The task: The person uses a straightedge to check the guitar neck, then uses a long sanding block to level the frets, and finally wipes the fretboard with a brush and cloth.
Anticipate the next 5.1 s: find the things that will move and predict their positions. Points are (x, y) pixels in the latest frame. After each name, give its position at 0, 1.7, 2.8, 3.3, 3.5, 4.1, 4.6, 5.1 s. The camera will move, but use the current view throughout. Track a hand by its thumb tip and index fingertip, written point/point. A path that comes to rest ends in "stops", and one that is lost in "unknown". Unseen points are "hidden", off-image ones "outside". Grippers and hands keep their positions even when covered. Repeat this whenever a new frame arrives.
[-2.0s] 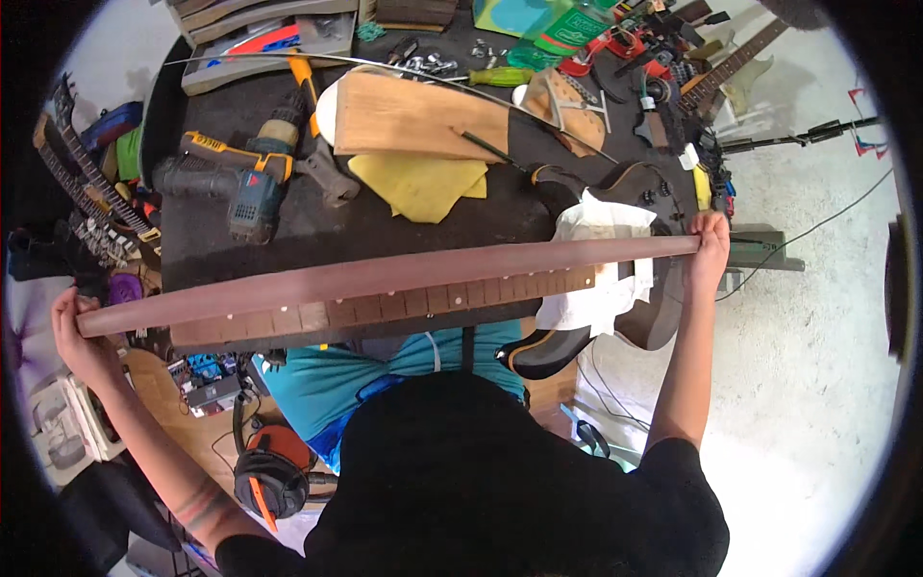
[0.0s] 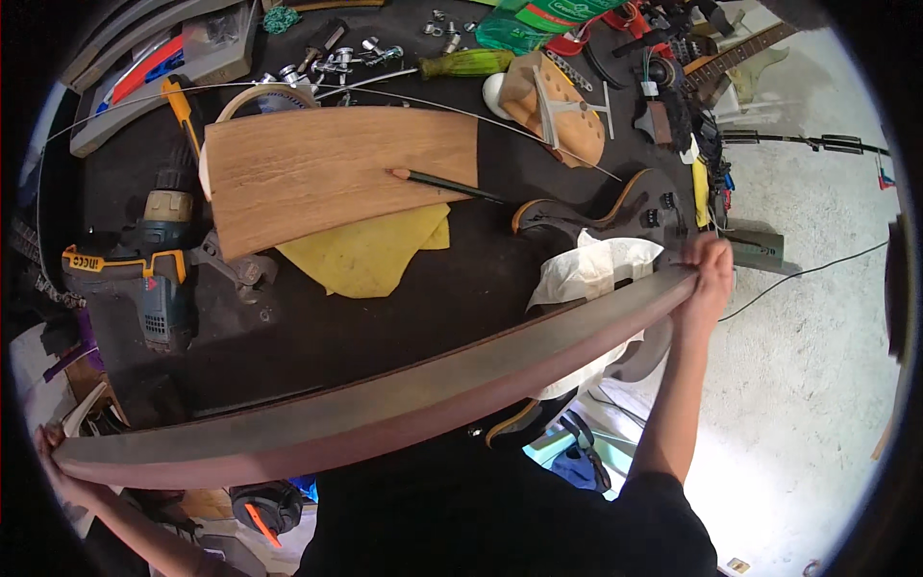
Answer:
long reddish sanding beam: (411, 402) (293, 404) (319, 404) (375, 396) (363, 401) (361, 407) (371, 441) (380, 439)
right hand: (700, 254)/(706, 263) (725, 238)/(718, 239) (713, 238)/(719, 245) (712, 237)/(716, 246) (695, 241)/(699, 251) (705, 242)/(710, 254) (694, 266)/(698, 279) (703, 265)/(704, 278)

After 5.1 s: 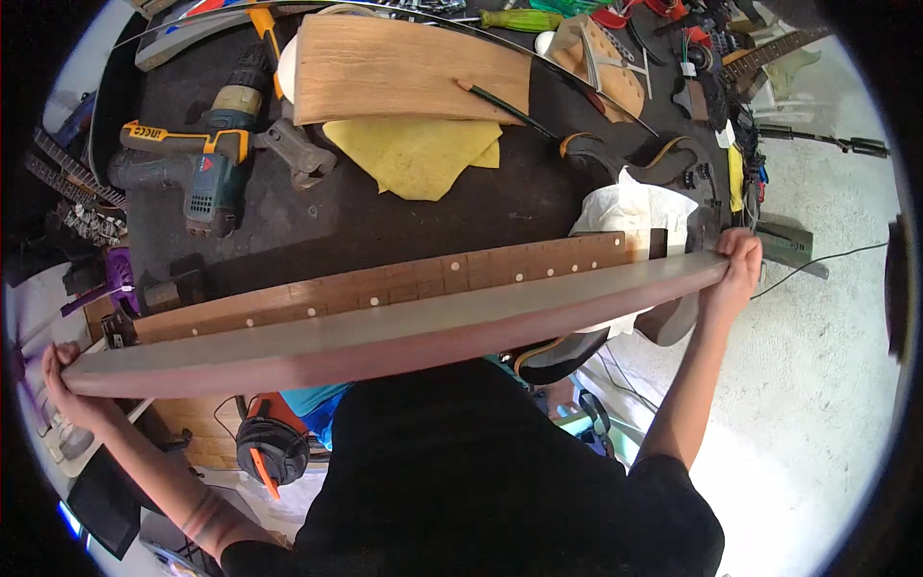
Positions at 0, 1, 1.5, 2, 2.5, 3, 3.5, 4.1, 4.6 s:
long reddish sanding beam: (411, 335) (588, 565) (673, 482) (690, 411) (669, 362) (657, 341) (656, 331) (656, 337) (698, 353)
left hand: (55, 364)/(55, 344) (165, 421)/(164, 403) (564, 377)/(574, 352) (575, 479)/(589, 469) (640, 536)/(673, 516) (512, 430)/(522, 404) (318, 356)/(321, 346) (305, 319)/(314, 312) (305, 319)/(305, 309)
right hand: (736, 242)/(736, 254) (876, 392)/(880, 382) unknown

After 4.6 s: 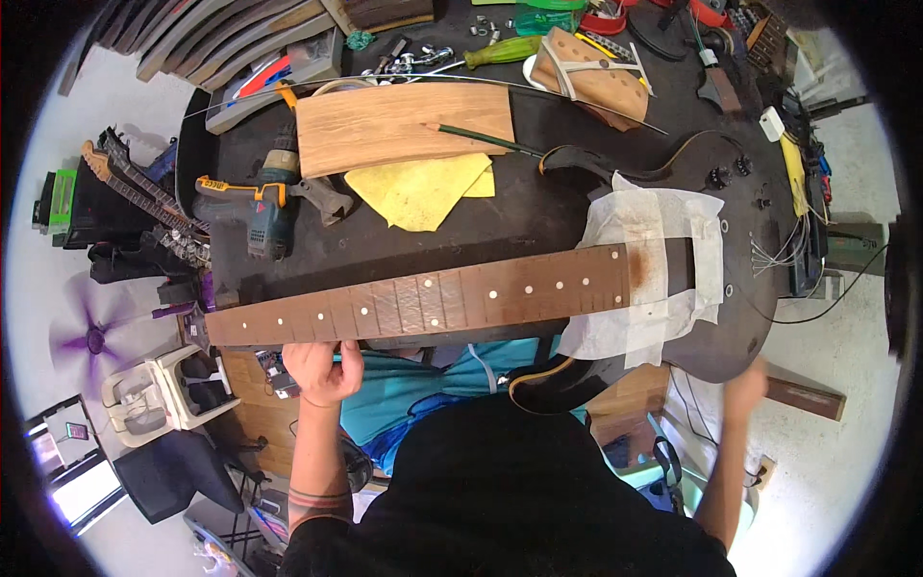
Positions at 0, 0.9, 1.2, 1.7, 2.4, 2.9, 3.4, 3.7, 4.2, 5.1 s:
left hand: (343, 337)/(343, 328) (342, 345)/(333, 329) (345, 343)/(338, 334) (359, 340)/(349, 325) (368, 341)/(359, 329) (368, 339)/(359, 327) (378, 336)/(357, 357) (380, 335)/(360, 358) (383, 327)/(361, 349) (360, 325)/(342, 347)
right hand: (738, 357)/(746, 347) (532, 364)/(530, 355) (536, 360)/(533, 351) (536, 355)/(530, 347) (535, 353)/(524, 338) (527, 351)/(521, 336) (534, 352)/(527, 335) (535, 347)/(531, 334) (528, 339)/(545, 343) (525, 359)/(541, 362)

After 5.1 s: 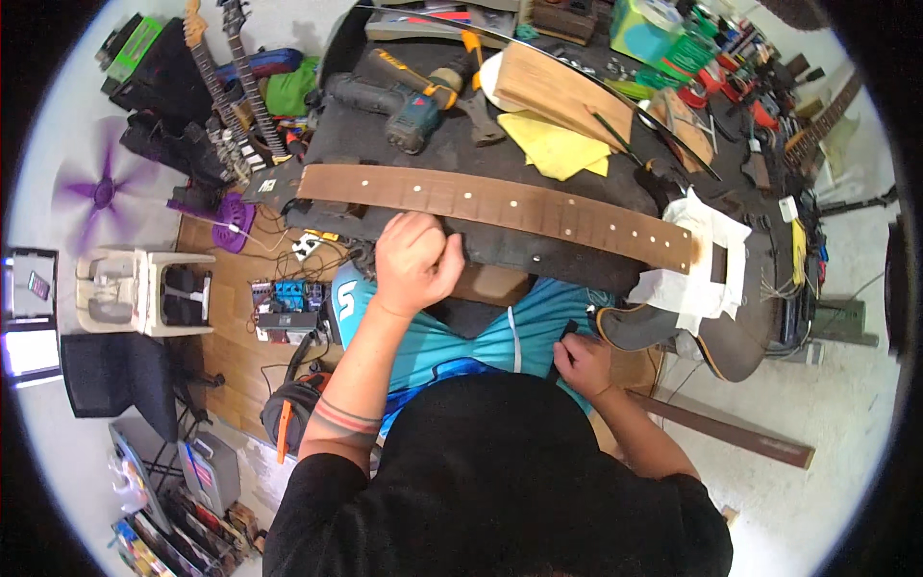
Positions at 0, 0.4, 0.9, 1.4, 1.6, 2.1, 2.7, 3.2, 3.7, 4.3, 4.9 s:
long steel ruler: (574, 68) (574, 68) (574, 68) (574, 68) (574, 68) (574, 68) (574, 68) (574, 68) (574, 68) (573, 72) (586, 16)
left hand: (456, 241)/(433, 254) (452, 237)/(435, 250) (451, 238)/(435, 251) (448, 235)/(432, 251) (448, 235)/(431, 252) (449, 236)/(433, 251) (451, 237)/(433, 252) (449, 237)/(433, 252) (447, 229)/(427, 250) (481, 38)/(503, 30) outside
right hand: (556, 345)/(568, 352) (551, 341)/(562, 347) (549, 344)/(556, 345) (547, 344)/(553, 344) (547, 344)/(553, 344) (548, 344)/(556, 348) (548, 344)/(554, 343) (549, 344)/(555, 345) (549, 339)/(554, 335) (554, 338)/(555, 327) (549, 345)/(561, 350)

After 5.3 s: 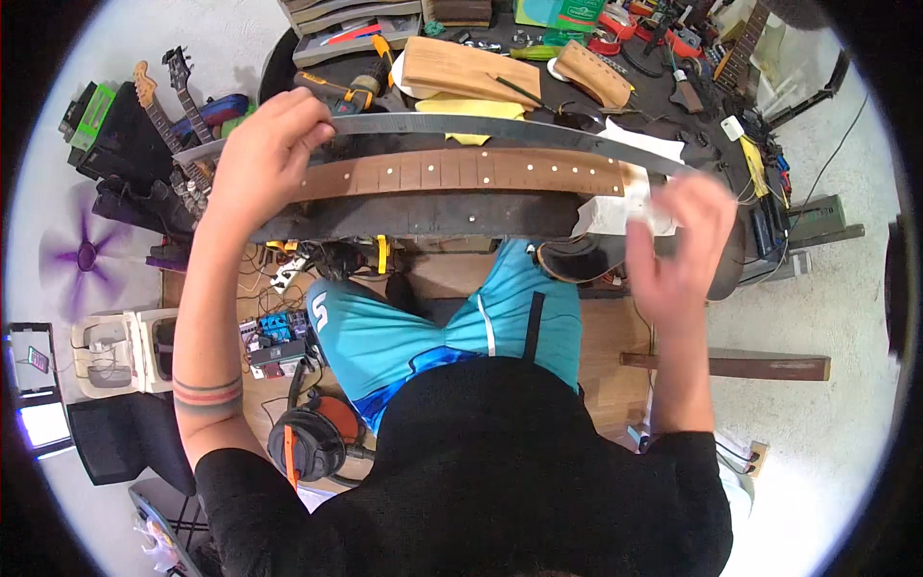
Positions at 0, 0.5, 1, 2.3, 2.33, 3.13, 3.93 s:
black electric guitar with masking tape: (516, 169) (516, 169) (516, 169) (516, 169) (516, 169) (516, 169) (515, 123)
long steel ruler: (454, 124) (397, 151) (406, 140) (491, 150) (491, 150) (370, 150) (299, 86)
left hand: (318, 129)/(314, 118) (330, 164)/(324, 155) (348, 160)/(348, 135) (345, 167)/(339, 160) (347, 168)/(341, 161) (300, 199)/(294, 193) (246, 139)/(282, 113)
right hand: (623, 226)/(647, 202) (605, 166)/(610, 153) (603, 161)/(614, 143) (598, 163)/(604, 152) (598, 163)/(604, 152) (523, 156)/(523, 131) (583, 126)/(575, 84)

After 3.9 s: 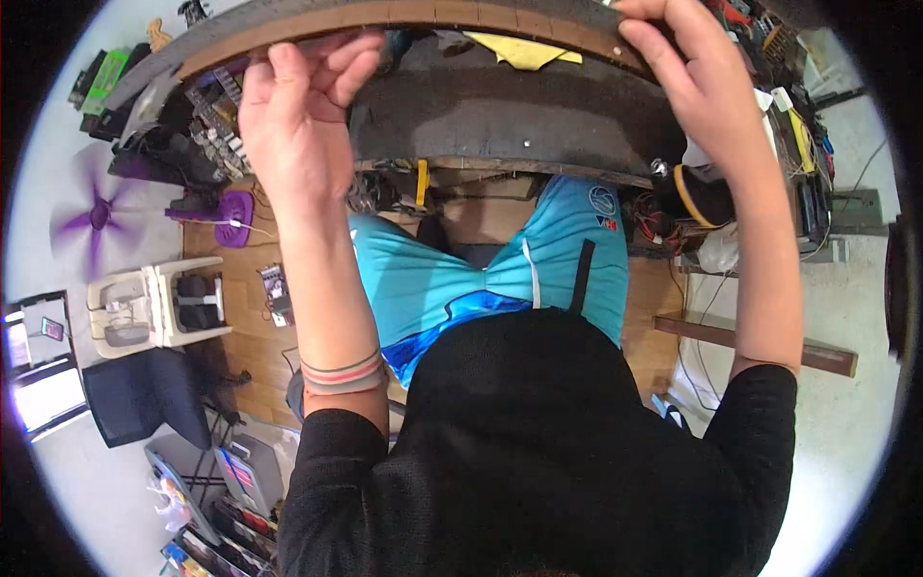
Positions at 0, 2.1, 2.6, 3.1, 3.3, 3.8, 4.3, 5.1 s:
black electric guitar with masking tape: (591, 36) (805, 68) (815, 70) (815, 41) outside outside outside (790, 69)

